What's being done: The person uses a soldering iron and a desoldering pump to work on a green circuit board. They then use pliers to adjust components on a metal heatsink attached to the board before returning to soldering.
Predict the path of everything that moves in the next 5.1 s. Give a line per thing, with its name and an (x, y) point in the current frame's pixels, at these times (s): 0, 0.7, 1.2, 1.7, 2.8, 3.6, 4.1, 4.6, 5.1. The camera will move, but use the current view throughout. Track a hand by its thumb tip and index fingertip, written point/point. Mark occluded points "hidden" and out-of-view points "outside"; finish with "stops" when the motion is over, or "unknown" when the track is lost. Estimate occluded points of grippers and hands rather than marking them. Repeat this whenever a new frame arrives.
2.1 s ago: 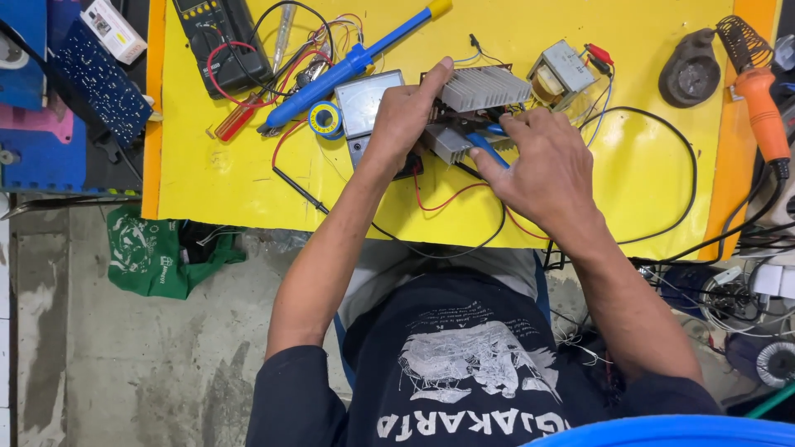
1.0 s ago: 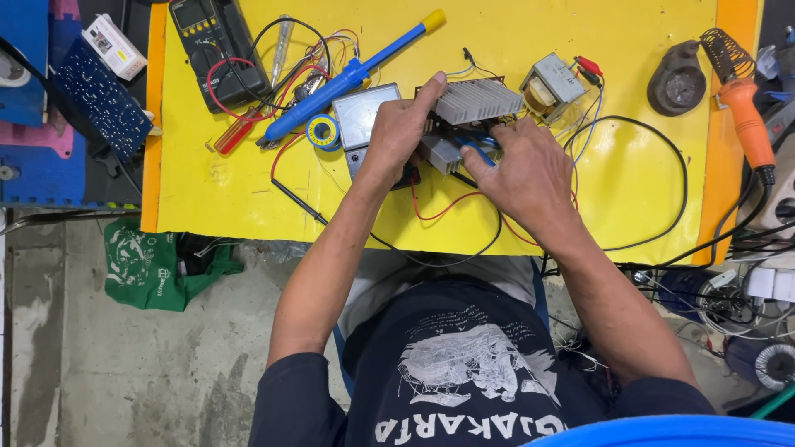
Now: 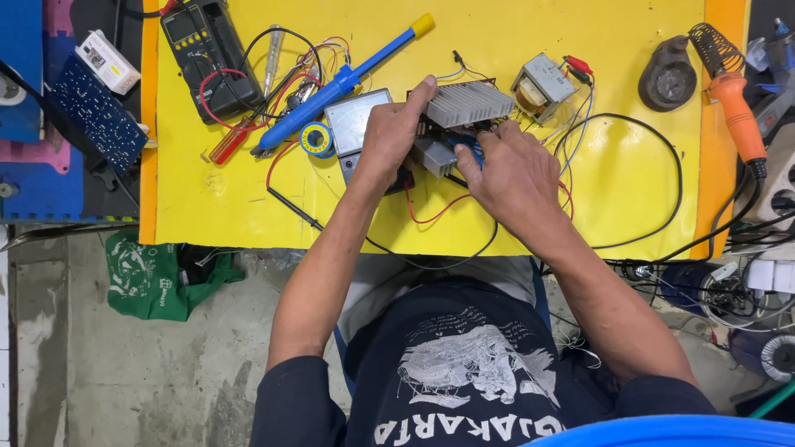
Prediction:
left hand: (436, 78)/(400, 127) (433, 78)/(401, 129) (432, 79)/(401, 128) (432, 78)/(401, 128) (432, 79)/(402, 128) (430, 78)/(401, 128) (431, 78)/(410, 128) (428, 75)/(416, 124) (431, 76)/(415, 123)
right hand: (460, 150)/(483, 148) (458, 154)/(484, 151) (462, 156)/(483, 138) (461, 155)/(484, 141) (457, 151)/(485, 150) (460, 153)/(483, 144) (465, 152)/(484, 137) (475, 151)/(485, 126) (473, 157)/(489, 123)

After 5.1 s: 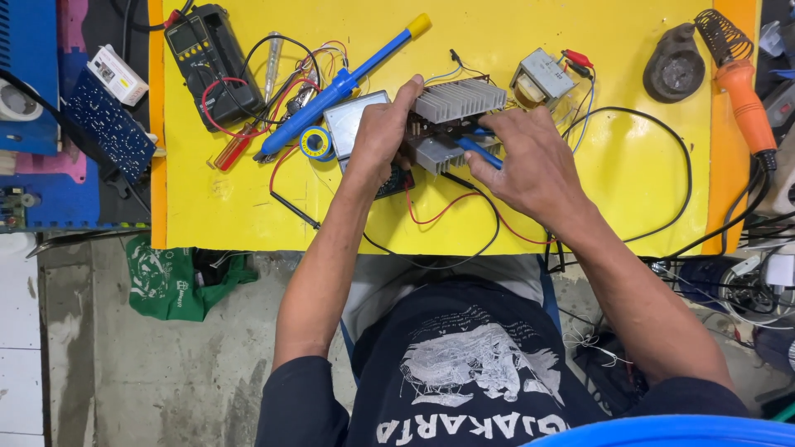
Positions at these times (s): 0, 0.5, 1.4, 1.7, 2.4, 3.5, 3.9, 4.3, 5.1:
right hand: (469, 157)/(485, 122) (459, 154)/(476, 129) (464, 152)/(474, 129) (461, 164)/(474, 133) (461, 159)/(469, 137) (458, 155)/(469, 131) (457, 154)/(470, 129) (457, 152)/(470, 129) (452, 158)/(461, 138)

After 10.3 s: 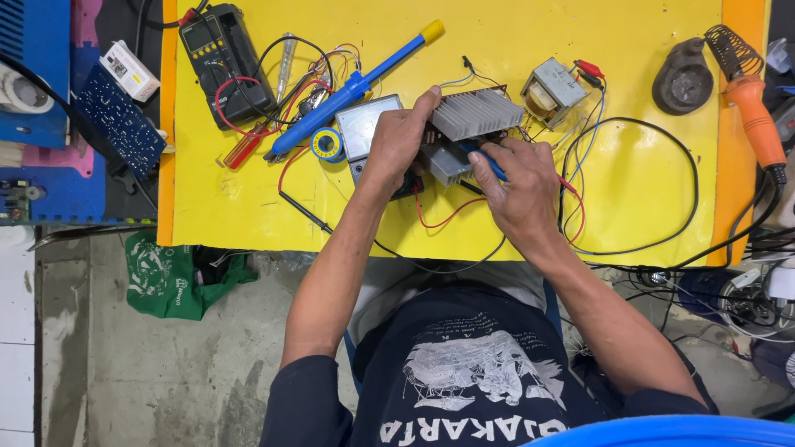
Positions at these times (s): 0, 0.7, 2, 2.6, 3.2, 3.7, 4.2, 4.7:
blue-handled pliers: (484, 155) (490, 160) (523, 146) (496, 149) (497, 142) stops
left hand: (438, 92)/(436, 133) (439, 86)/(421, 133) (434, 90)/(401, 137) (437, 88)/(409, 136) stops
right hand: (473, 158)/(478, 147) (482, 173)/(502, 134) (524, 167)/(531, 135) (483, 158)/(511, 145) (482, 145)/(510, 139) (478, 146)/(506, 138) (476, 145)/(503, 146) (476, 142)/(509, 150)

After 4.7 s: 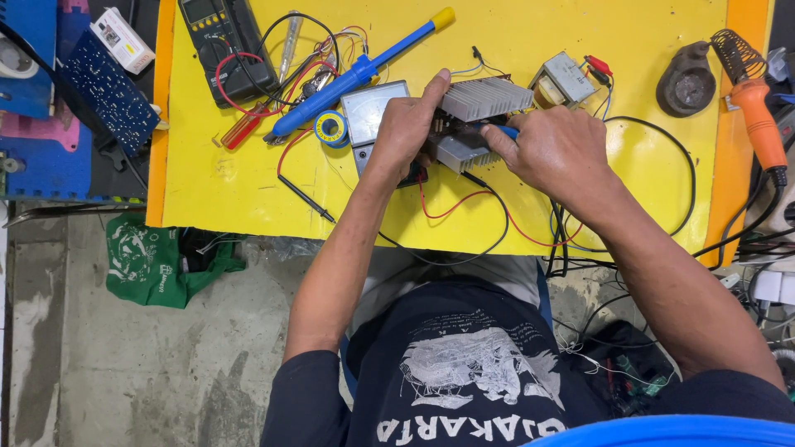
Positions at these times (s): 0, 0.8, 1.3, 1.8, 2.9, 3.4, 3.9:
right hand: (485, 130)/(516, 140) (484, 130)/(516, 137) (488, 133)/(518, 140) (483, 130)/(515, 140) (482, 130)/(527, 140) (484, 134)/(526, 149) (484, 144)/(525, 156)

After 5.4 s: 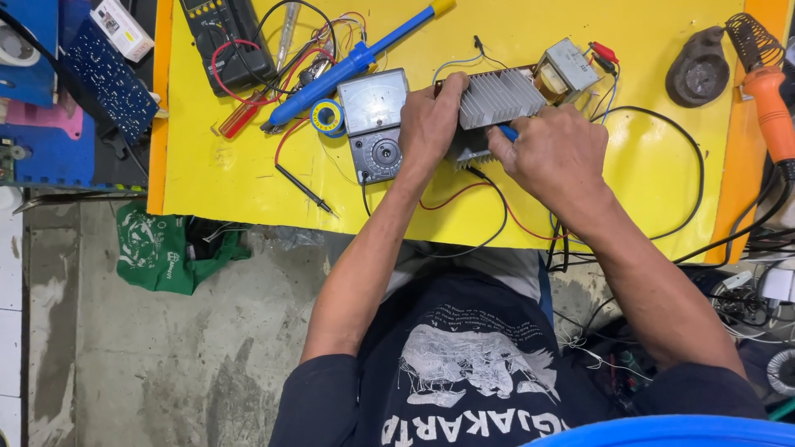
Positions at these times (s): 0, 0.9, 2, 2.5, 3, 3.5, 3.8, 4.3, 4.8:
circuit board with metal heatsinks: (494, 112) (494, 113) (499, 109) (516, 112) (522, 131) (520, 131) (516, 134) stops
blue-handled pliers: (507, 132) (508, 138) (558, 189) stops
left hand: (461, 76)/(451, 113) (464, 76)/(448, 110) (471, 65)/(459, 103) (499, 93)/(480, 120) (513, 118)/(483, 122) (514, 128)/(481, 125) (511, 133)/(476, 126) (506, 128)/(475, 128) (501, 112)/(477, 105)
right hand: (490, 130)/(520, 142) (494, 136)/(527, 138) (521, 144)/(521, 143) (492, 135)/(504, 116) (484, 139)/(488, 125) (480, 147)/(485, 132) (479, 145)/(483, 130) (475, 146)/(479, 133) (480, 163)/(482, 141)

